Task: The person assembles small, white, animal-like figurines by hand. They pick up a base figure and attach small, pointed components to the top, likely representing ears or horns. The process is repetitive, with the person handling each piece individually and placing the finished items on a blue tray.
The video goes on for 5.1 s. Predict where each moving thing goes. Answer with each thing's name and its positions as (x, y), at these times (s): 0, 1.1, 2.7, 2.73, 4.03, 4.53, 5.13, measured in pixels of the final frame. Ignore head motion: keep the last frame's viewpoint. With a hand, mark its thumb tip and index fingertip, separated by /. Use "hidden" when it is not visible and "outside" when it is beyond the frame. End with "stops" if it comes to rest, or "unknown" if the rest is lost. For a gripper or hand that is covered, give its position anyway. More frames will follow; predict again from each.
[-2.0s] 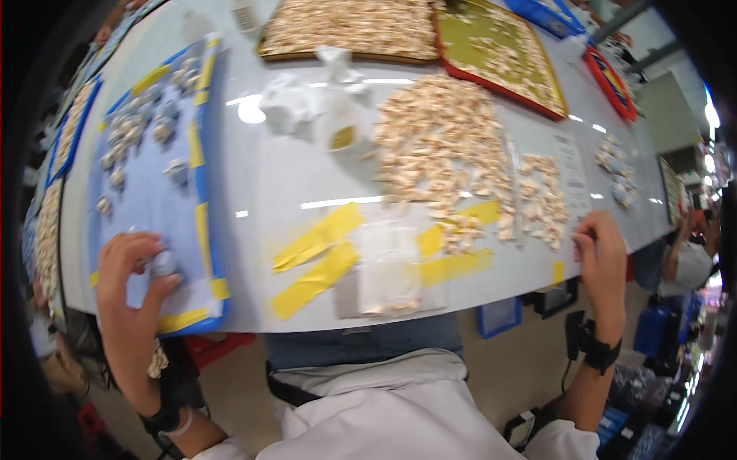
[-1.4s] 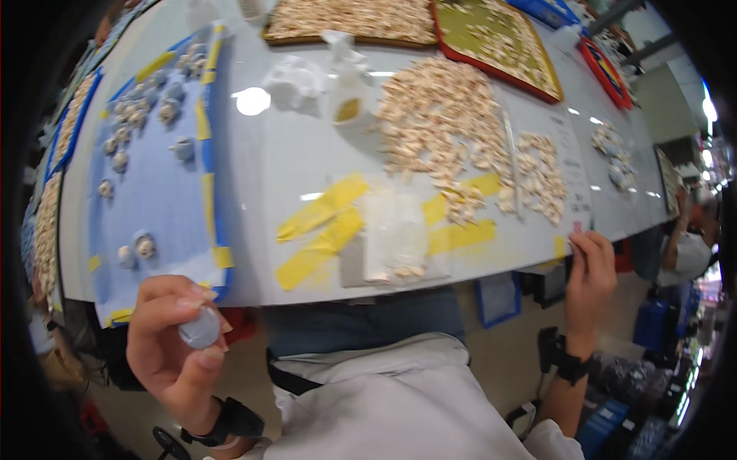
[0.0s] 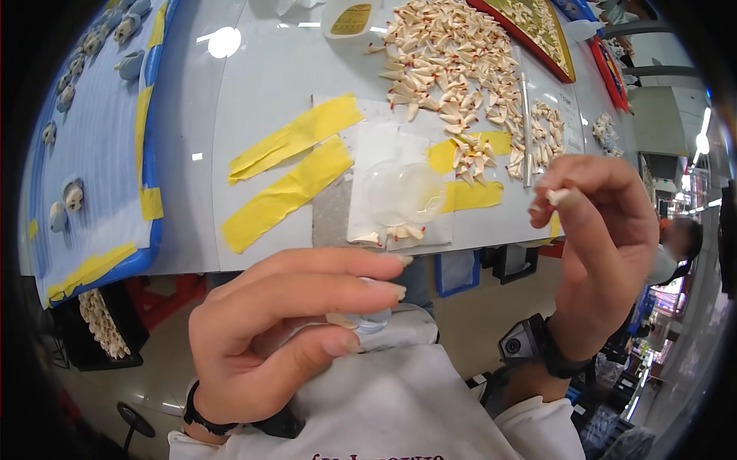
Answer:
blue-haired figurine head: (363, 313) (363, 311) (392, 340) (392, 340) (383, 348) (306, 314) (325, 312)
pointed cream ear piece: (561, 198) (434, 184) (426, 346) (425, 346) (403, 351) (320, 321) (292, 310)
pointed cream ear piece: hidden hidden hidden hidden hidden (512, 172) (577, 216)
left hand: (368, 350)/(360, 298) (373, 365)/(363, 279) (391, 375)/(386, 310) (392, 374)/(387, 310) (375, 354)/(380, 320) (355, 354)/(308, 273) (358, 363)/(312, 290)
right hand: (573, 195)/(576, 173) (450, 182)/(470, 166) (446, 333)/(462, 315) (441, 334)/(460, 316) (412, 333)/(428, 346) (531, 180)/(534, 167) (567, 227)/(586, 211)

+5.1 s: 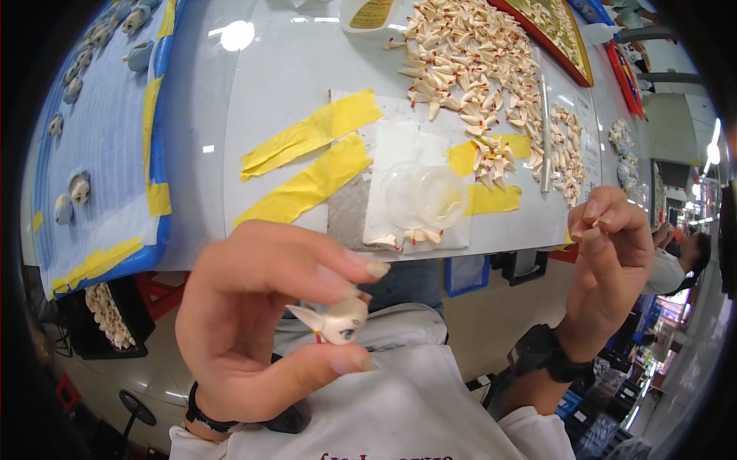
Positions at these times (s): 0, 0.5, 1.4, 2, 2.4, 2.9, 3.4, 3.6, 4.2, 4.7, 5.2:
blue-haired figurine head: (341, 319) (328, 335) (339, 318) (354, 324) (368, 339) (387, 340) (405, 362) (412, 380) (398, 371) (431, 334) (626, 181)
pointed cream ear piece: (306, 316) (293, 319) (303, 306) (314, 313) (330, 345) (352, 353) hidden hidden hidden hidden hidden
pointed cream ear piece: (595, 224) (597, 197) (487, 201) (510, 288) (404, 343) (418, 338) (427, 360) (430, 377) (428, 373) (449, 331) hidden
left hand: (373, 371)/(329, 296) (369, 375)/(320, 296) (360, 369)/(331, 284) (397, 400)/(348, 273) (395, 411)/(340, 294) (410, 416)/(354, 301) (424, 374)/(412, 323) (411, 372)/(436, 353) (420, 405)/(387, 341) (433, 353)/(442, 332) (113, 239)/(90, 171)
right hand: (585, 236)/(605, 220) (605, 210)/(604, 189) (500, 205)/(518, 200) (484, 288)/(522, 283) (414, 339)/(437, 340) (412, 341)/(445, 337) (438, 333)/(455, 347) (439, 343)/(456, 355) (445, 373)/(451, 373) (446, 403)/(475, 284) (619, 184)/(626, 169)

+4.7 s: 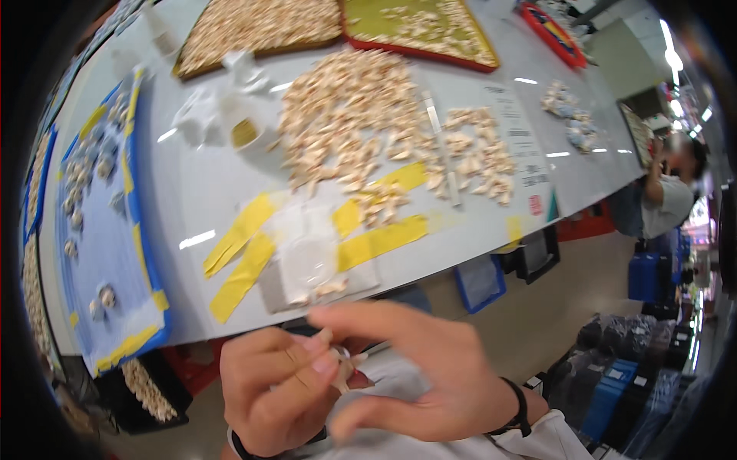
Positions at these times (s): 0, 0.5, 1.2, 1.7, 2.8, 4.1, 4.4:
blue-haired figurine head: (341, 363) (585, 140) hidden hidden hidden hidden hidden
blue-haired figurine head: hidden hidden hidden (75, 241) (225, 358) (330, 402) (336, 393)
pointed cream ear piece: hidden hidden hidden hidden (334, 254) (336, 402) (345, 392)
left hand: (367, 379)/(324, 361) (137, 328)/(114, 294) (110, 203)/(119, 151) (77, 259)/(66, 254) (210, 378)/(232, 317) (353, 417)/(315, 376) (363, 399)/(324, 368)
right hand: (346, 416)/(336, 323) (578, 146)/(581, 127) (507, 136)/(505, 120) (537, 124)/(538, 121) (351, 252)/(357, 231) (334, 401)/(357, 391) (346, 379)/(367, 378)

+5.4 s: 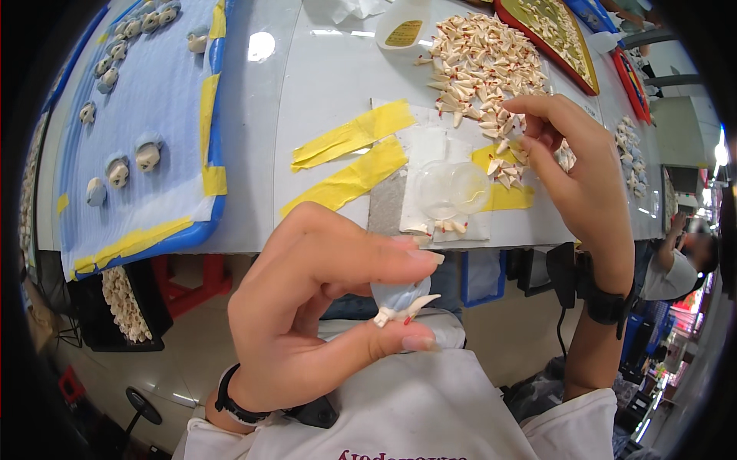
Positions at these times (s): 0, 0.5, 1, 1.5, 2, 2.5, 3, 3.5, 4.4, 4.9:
blue-haired figurine head: (400, 298) (398, 295) (398, 300) (390, 303) (396, 295) (401, 304) (417, 292) (420, 313) (643, 202) hidden
pointed cream ear piece: (421, 304) (405, 303) (394, 308) (387, 311) (377, 328) (372, 287) (380, 303) (388, 319) hidden hidden
pointed cream ear piece: hidden (517, 139) (600, 165) (608, 191) (551, 178) (488, 194) (493, 306) (448, 318) hidden hidden
left hand: (427, 351)/(405, 261) (439, 370)/(394, 235) (431, 377)/(391, 246) (419, 388)/(388, 263) (406, 367)/(395, 322) (421, 366)/(405, 276) (462, 358)/(406, 242) (443, 379)/(404, 278) (148, 195)/(121, 136) unknown
right hand: (529, 146)/(526, 126) (538, 134)/(538, 126) (604, 184)/(604, 169) (605, 197)/(612, 181) (557, 185)/(568, 173) (518, 203)/(516, 189) (503, 299)/(544, 267) (451, 327)/(478, 312) (638, 205)/(640, 191) (607, 187)/(608, 164)

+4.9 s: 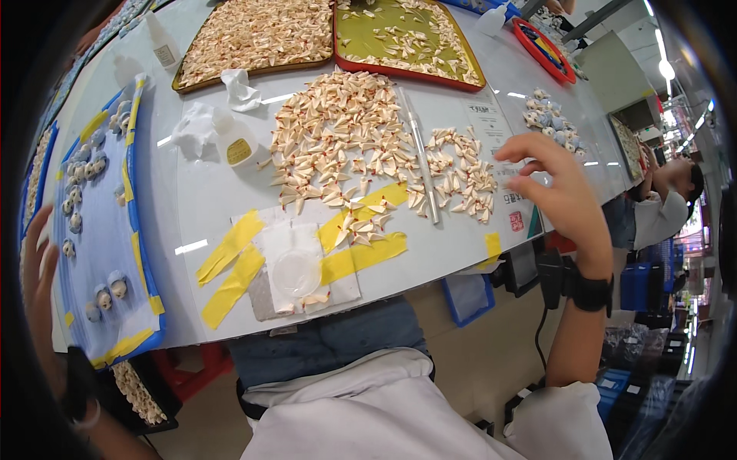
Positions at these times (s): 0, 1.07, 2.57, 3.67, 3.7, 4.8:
blue-haired figurine head: hidden hidden (253, 350) (307, 372) (308, 373) (274, 346)
pointed cream ear piece: hidden hidden (350, 248) (321, 375) (322, 376) (291, 350)
left hand: (58, 251)/(50, 213) (105, 168)/(101, 156) (268, 379)/(250, 322) (323, 397)/(295, 348) (324, 397)/(297, 349) (309, 373)/(266, 320)
right hand: (518, 185)/(510, 160) (524, 156)/(519, 154) (361, 244)/(371, 223) (317, 383)/(334, 363) (318, 380)/(334, 363) (405, 207)/(402, 196)

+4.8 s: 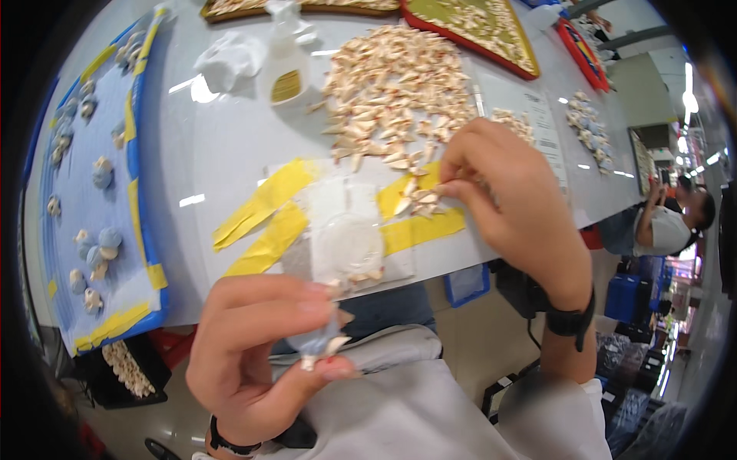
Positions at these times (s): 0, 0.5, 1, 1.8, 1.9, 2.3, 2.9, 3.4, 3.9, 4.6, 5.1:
blue-haired figurine head: (314, 338) (298, 341) (314, 346) (284, 348) (289, 347) (292, 365) (322, 358) (341, 365) (356, 367) (578, 170) (596, 145)
pointed cream ear piece: (337, 344) (314, 352) (324, 362) (268, 339) (274, 340) (262, 350) (287, 351) hidden hidden hidden hidden
pointed cream ear piece: hidden (512, 191) (550, 243) (512, 263) (503, 257) (465, 221) (390, 241) (368, 371) (375, 366) hidden hidden
left hand: (355, 369)/(306, 307) (344, 381)/(283, 295) (356, 402)/(301, 301) (307, 397)/(274, 305) (318, 392)/(270, 299) (334, 415)/(273, 353) (346, 414)/(307, 327) (367, 422)/(324, 321) (376, 424)/(334, 334) (176, 342)/(122, 297) (93, 301)/(82, 262)
right hand: (462, 182)/(464, 170) (525, 198)/(526, 187) (557, 237)/(558, 226) (500, 272)/(522, 248) (495, 264)/(515, 244) (467, 234)/(490, 213) (424, 242)/(419, 234) (376, 380)/(392, 359) (391, 353)/(398, 361) (580, 178)/(582, 148) (604, 153)/(607, 136)

